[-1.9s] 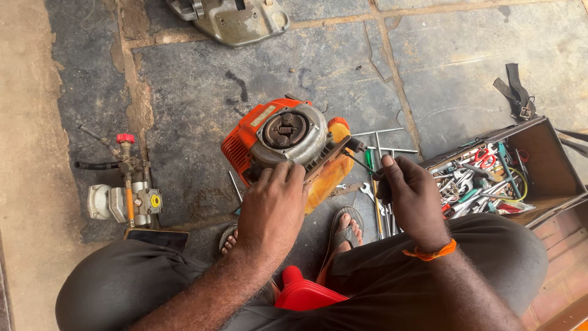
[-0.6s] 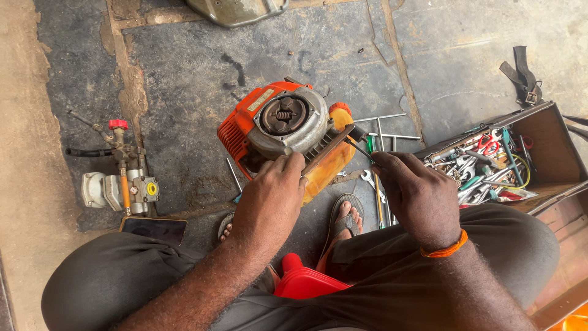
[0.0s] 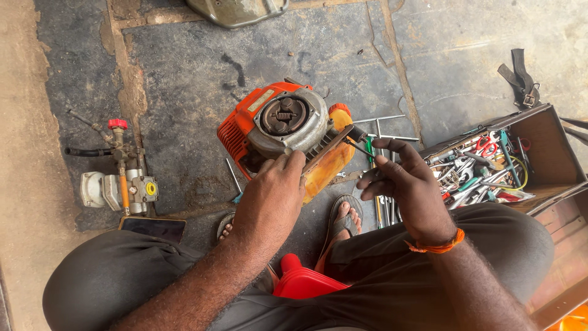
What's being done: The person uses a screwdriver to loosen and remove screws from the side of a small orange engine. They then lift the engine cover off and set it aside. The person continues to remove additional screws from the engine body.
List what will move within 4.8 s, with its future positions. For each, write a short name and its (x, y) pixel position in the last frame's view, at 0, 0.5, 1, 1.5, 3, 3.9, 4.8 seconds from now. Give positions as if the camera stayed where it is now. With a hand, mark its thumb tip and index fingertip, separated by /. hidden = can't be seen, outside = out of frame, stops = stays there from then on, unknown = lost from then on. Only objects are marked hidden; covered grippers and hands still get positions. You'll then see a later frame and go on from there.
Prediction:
right hand: (380, 154)/(371, 143) (373, 167)/(386, 167) (374, 178)/(399, 157) (378, 169)/(401, 160) (380, 168)/(398, 176) (382, 155)/(379, 164) (369, 172)/(386, 165)

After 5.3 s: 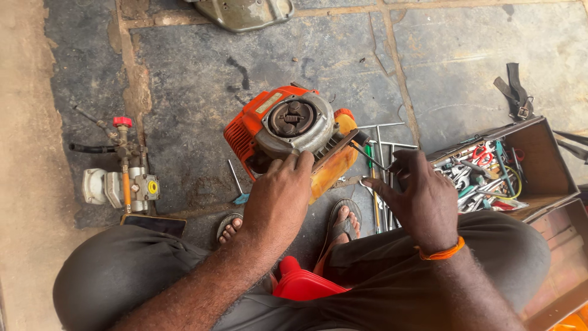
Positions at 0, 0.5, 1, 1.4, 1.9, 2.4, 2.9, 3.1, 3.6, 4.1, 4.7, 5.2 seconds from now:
right hand: (371, 181)/(401, 163) (379, 175)/(385, 163) (398, 148)/(374, 177) (376, 169)/(392, 182) (370, 175)/(384, 171) (370, 180)/(398, 164) (378, 175)/(384, 158) (370, 182)/(386, 169) (377, 170)/(386, 163) (385, 157)/(366, 181) (390, 149)/(375, 173) (377, 166)/(387, 183)

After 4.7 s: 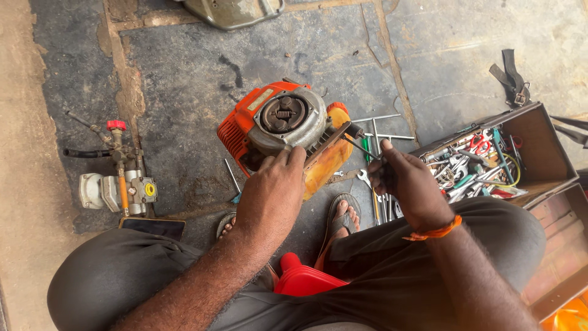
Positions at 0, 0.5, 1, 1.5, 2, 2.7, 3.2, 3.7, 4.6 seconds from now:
left hand: (297, 179)/(295, 163) (295, 178)/(295, 159) (297, 182)/(296, 162) (297, 176)/(298, 159) (300, 176)/(295, 161) (320, 182)/(295, 149) (297, 130)/(255, 98) (316, 174)/(293, 156) (307, 181)/(296, 162)
right hand: (386, 141)/(371, 166) (374, 158)/(384, 175) (365, 171)/(380, 163) (367, 172)/(390, 152) (370, 158)/(366, 168) (327, 223)/(324, 225) (283, 218)/(281, 213) (290, 251)/(273, 229) (317, 181)/(328, 175)

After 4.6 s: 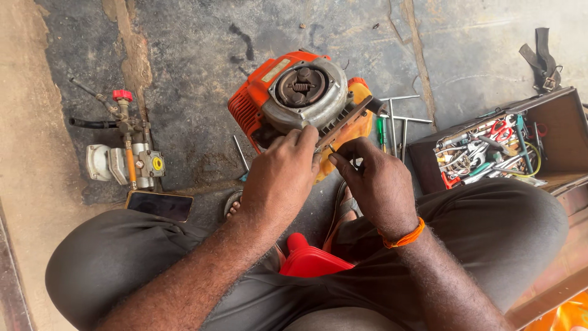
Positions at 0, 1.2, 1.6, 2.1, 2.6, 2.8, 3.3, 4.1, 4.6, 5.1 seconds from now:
right hand: (331, 162)/(343, 156) (332, 158)/(348, 156) (334, 152)/(347, 157) (335, 161)/(347, 154) (331, 156)/(344, 160) (330, 157)/(344, 157) (335, 152)/(346, 159) (364, 172)/(348, 159) (326, 152)/(336, 159) (330, 152)/(339, 156)

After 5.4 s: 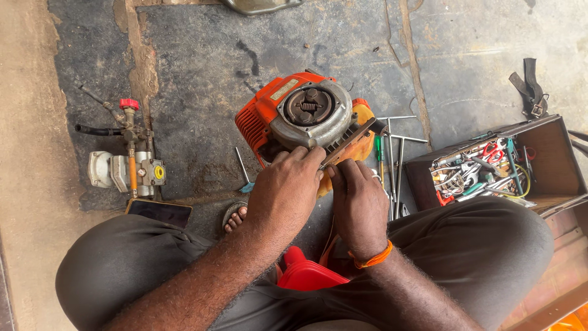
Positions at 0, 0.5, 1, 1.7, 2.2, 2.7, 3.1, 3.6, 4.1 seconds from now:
black T-handle screwdriver: hidden (342, 182) (330, 174) (333, 174) (342, 175) (349, 174) stops
left hand: (322, 176)/(316, 161) (323, 175)/(317, 159) (316, 177)/(315, 156) (322, 174)/(319, 153) (320, 174)/(313, 155) (325, 176)/(317, 149) (327, 179)/(319, 150) stops
right hand: (330, 171)/(339, 174) (337, 185)/(350, 168) (333, 179)/(340, 173) (334, 177)/(343, 170) (338, 182)/(343, 173) (353, 184)/(352, 171) (357, 190)/(348, 174) (367, 195)/(353, 178) (372, 194)/(355, 176)

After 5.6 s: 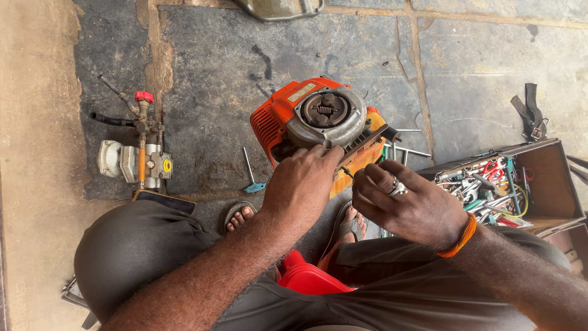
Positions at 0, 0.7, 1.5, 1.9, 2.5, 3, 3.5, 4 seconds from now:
black T-handle screwdriver: (351, 177) (351, 176) (351, 180) (348, 179) (338, 182) (347, 182) stops
right hand: (377, 199)/(361, 190) (375, 197)/(356, 181) (373, 194)/(360, 188) (366, 196)/(355, 179) (347, 195)/(346, 182) (348, 189)/(359, 181) (334, 193)/(354, 174) (344, 191)/(353, 181)

